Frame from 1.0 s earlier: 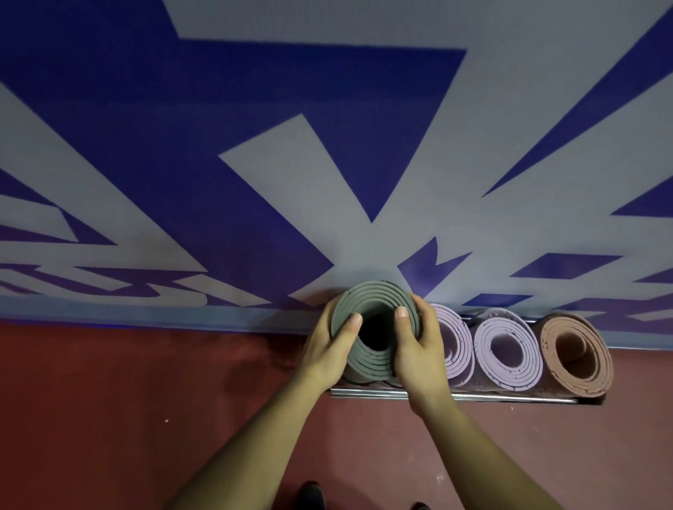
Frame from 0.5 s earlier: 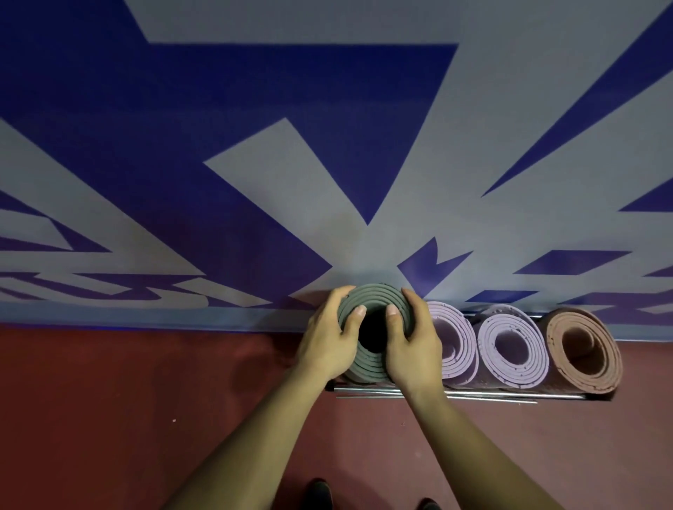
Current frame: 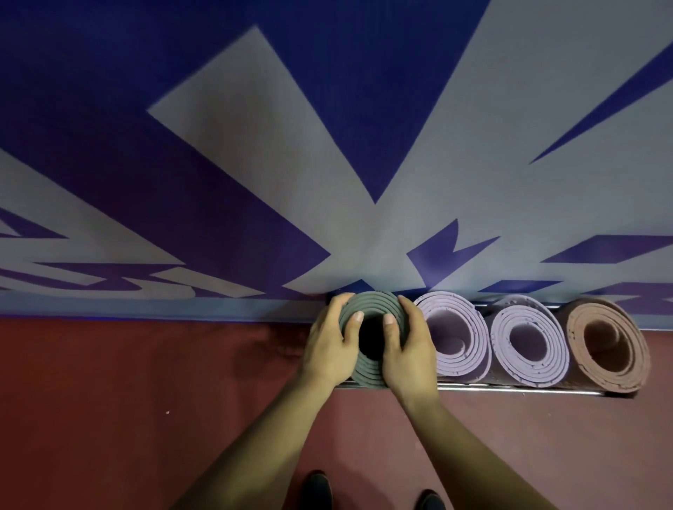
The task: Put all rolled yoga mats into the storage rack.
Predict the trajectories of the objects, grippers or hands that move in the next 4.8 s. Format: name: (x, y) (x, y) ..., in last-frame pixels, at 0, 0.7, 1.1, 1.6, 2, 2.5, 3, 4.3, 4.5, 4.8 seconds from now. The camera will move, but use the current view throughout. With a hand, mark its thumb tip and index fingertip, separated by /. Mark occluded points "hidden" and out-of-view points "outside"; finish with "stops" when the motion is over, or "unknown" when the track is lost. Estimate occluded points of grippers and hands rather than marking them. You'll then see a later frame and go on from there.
left hand: (355, 312)/(353, 295) (357, 316)/(351, 300) (356, 304)/(354, 290) (395, 331)/(386, 303) (396, 332)/(391, 300) (395, 331)/(390, 301) (408, 335)/(405, 302) (423, 334)/(407, 306) (519, 346)/(505, 314) (578, 346)/(563, 307)
right hand: (392, 315)/(399, 296) (384, 320)/(391, 307) (396, 335)/(412, 311) (419, 334)/(421, 312) (415, 331)/(417, 308) (413, 332)/(419, 308) (427, 332)/(435, 305) (469, 332)/(466, 302) (541, 345)/(539, 319) (590, 336)/(596, 313)

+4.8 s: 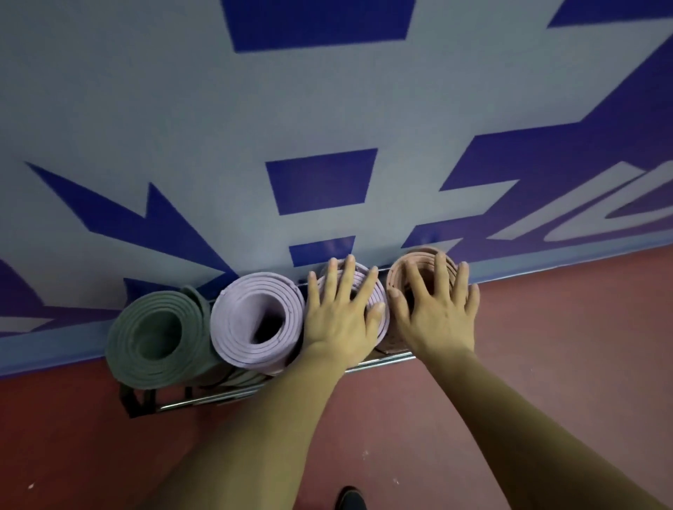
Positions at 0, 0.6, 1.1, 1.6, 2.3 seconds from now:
left hand: (378, 301)/(373, 263) (364, 298)/(355, 269) (364, 301)/(354, 269) (367, 300)/(355, 269) (366, 291)/(355, 260)
right hand: (399, 288)/(410, 263) (391, 289)/(406, 263) (386, 285)/(401, 259) stops

